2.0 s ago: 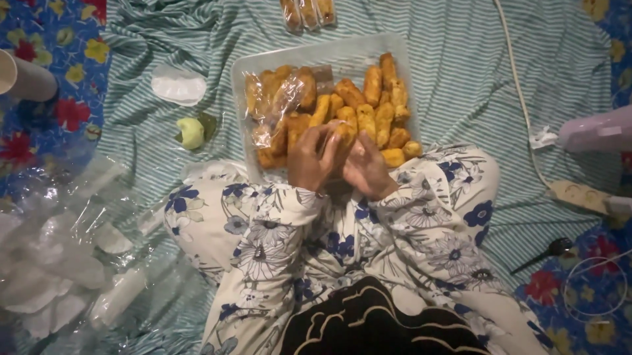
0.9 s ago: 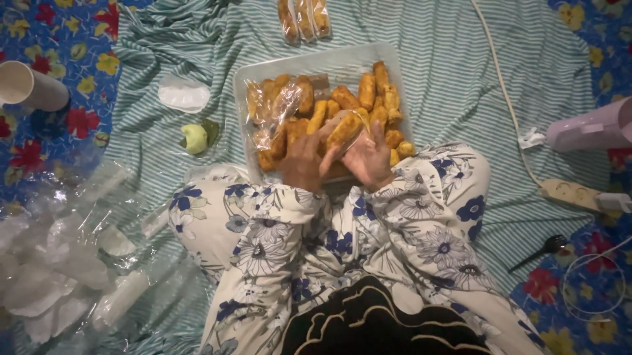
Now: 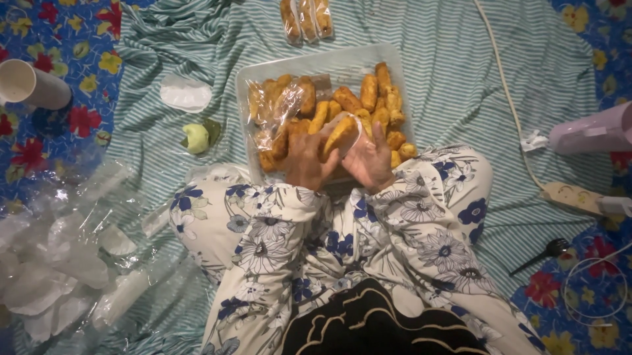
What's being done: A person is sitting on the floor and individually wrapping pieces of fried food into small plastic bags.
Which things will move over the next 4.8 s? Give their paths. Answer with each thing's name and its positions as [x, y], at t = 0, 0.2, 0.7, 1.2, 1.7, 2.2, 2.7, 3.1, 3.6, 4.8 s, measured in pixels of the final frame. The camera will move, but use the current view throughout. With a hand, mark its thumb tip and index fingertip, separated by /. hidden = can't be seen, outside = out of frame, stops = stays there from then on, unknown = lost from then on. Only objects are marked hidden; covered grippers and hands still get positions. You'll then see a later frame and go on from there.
white paper liner: [349, 136] [348, 137] [340, 123] [338, 124] [347, 132] [346, 135] [345, 137] [353, 136] [354, 120] [343, 117]
left hand: [340, 150]/[329, 139] [333, 150]/[324, 137] [340, 156]/[332, 137] [346, 155]/[332, 140] [339, 151]/[328, 135] [341, 147]/[319, 124] [342, 152]/[320, 125] [343, 157]/[334, 131] [327, 150]/[329, 128] [323, 143]/[316, 126]
right hand: [379, 117]/[343, 107] [382, 118]/[343, 108] [383, 119]/[343, 109] [380, 120]/[342, 107] [382, 122]/[338, 109] [384, 117]/[341, 106] [386, 117]/[344, 106] [389, 118]/[353, 104] [349, 141]/[351, 103] [373, 116]/[367, 90]

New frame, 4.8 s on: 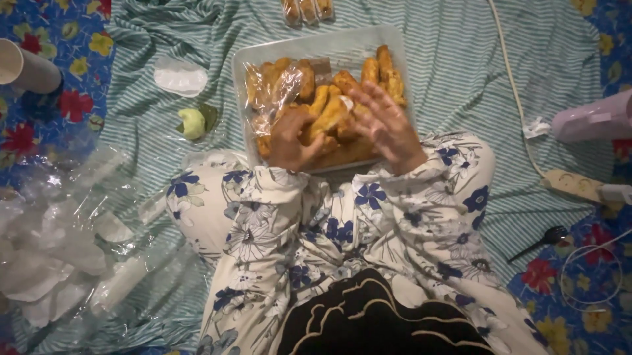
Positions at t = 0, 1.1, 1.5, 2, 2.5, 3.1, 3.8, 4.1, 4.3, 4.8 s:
golden fried roll: [329, 117] [352, 124] [349, 128] [344, 143] stops
white paper liner: [344, 106] [362, 123] [361, 124] [346, 152] stops
stack of clear plastic bags: [275, 93] [275, 93] [275, 93] [275, 93] [275, 93] [275, 93] [275, 93] [278, 97] [276, 97] [321, 111]
left hand: [323, 134]/[316, 116] [342, 144]/[336, 128] [342, 151]/[333, 128] [330, 130]/[318, 139] [370, 150]/[361, 108] [320, 153]/[350, 106] [294, 114]/[274, 108] [288, 107]/[286, 104] [282, 105]/[285, 102] [335, 136]/[341, 133]
right hand: [374, 105]/[368, 79] [410, 96]/[407, 89] [407, 98]/[403, 91] [426, 91]/[396, 90] [394, 115]/[332, 102] [356, 85]/[362, 47] [440, 98]/[405, 85] [425, 103]/[388, 88] [425, 103]/[387, 88] [407, 97]/[353, 98]

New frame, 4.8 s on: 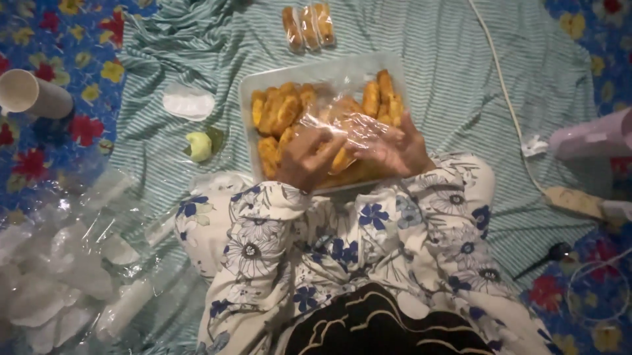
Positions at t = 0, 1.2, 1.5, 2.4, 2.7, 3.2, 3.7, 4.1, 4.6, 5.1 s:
small clear plastic bag: [363, 128] [390, 112] [392, 110] [388, 121] [383, 124] [383, 136] stops
stack of clear plastic bags: [328, 118] [297, 110] [276, 107] [281, 106] stops
left hand: [342, 141]/[347, 138] [288, 130]/[282, 122] [258, 122]/[255, 109] [380, 150]/[381, 144] [364, 152]/[376, 149] [364, 160]/[372, 151] [357, 159]/[359, 141] [356, 161]/[358, 139] [344, 146]/[363, 135] [348, 148]/[357, 132]
right hand: [409, 103]/[358, 107] [413, 107]/[394, 89] [409, 111]/[400, 90] [402, 117]/[395, 93] [396, 116]/[385, 97] [413, 108]/[404, 105] [406, 105]/[413, 113] [406, 105]/[416, 114] stops

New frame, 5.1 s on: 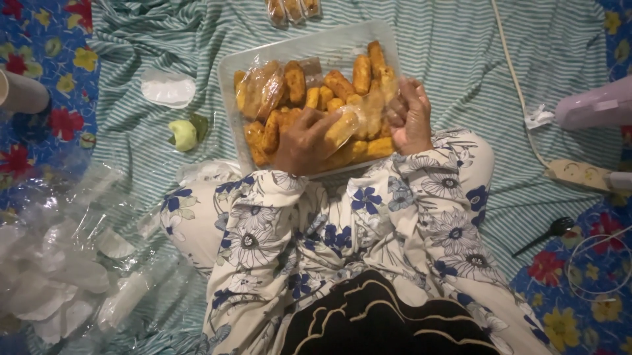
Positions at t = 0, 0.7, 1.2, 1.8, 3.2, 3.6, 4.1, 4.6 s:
white paper liner: [348, 133] hidden hidden hidden [353, 128] [354, 127] [342, 114] [362, 124]
small clear plastic bag: [370, 111] [367, 105] [374, 94] [373, 93] [397, 94] [398, 93] [406, 90] [406, 89]
left hand: [337, 129]/[345, 111] [336, 135]/[348, 113] [356, 141]/[362, 131] [361, 131]/[358, 128] [346, 147]/[327, 129] [343, 144]/[330, 133] [330, 138]/[318, 124] [346, 143]/[341, 127]
right hand: [404, 79]/[412, 88] [379, 96]/[382, 82] [379, 98]/[362, 76] [377, 95]/[359, 81] [405, 83]/[387, 72] stops

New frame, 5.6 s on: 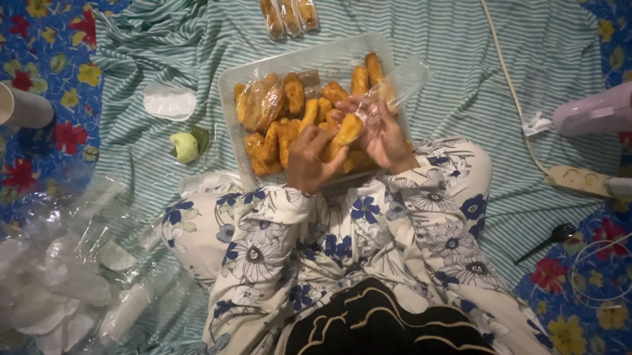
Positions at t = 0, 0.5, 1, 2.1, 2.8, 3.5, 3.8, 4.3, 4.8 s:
golden fried roll: [346, 133] [347, 129] [347, 127] [353, 124] [357, 120] [366, 107] [363, 108] [369, 115] [363, 118]
white paper liner: [357, 133] [344, 122] [340, 122] [347, 118] [349, 115] [354, 107] [352, 106] [360, 114] [355, 116]
small clear plastic bag: [395, 91] [387, 96] [384, 92] [379, 98] [378, 102] [372, 97] [369, 97] [374, 107] [367, 111]
left hand: [343, 149]/[335, 136] [341, 145]/[335, 132] [336, 139]/[335, 129] [347, 139]/[343, 125] [336, 145]/[336, 127] [344, 130]/[343, 120] [344, 138]/[342, 126] [348, 139]/[350, 132] [351, 143]/[346, 144]
right hand: [386, 100]/[354, 95] [365, 105]/[336, 104] [361, 108]/[341, 100] [373, 107]/[349, 95] [372, 96]/[359, 89] [352, 124]/[339, 122] [350, 121]/[333, 114] [390, 95]/[379, 80] [378, 100]/[370, 86]

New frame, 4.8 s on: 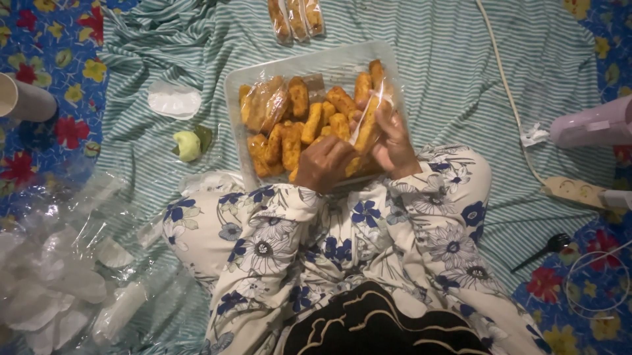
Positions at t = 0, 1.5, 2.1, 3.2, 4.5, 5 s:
golden fried roll: [367, 124] [367, 110] [370, 109] [369, 116] stops
white paper liner: [359, 122] [356, 109] [359, 108] [357, 113] [362, 120] [362, 118]
left hand: [354, 149]/[350, 149] [355, 137]/[343, 134] [351, 145]/[352, 128] [351, 146]/[347, 134] stops
right hand: [382, 107]/[375, 93] [352, 128]/[345, 117] [386, 105]/[371, 106] [402, 97]/[402, 100] [368, 121]/[370, 94] [367, 117]/[360, 104]

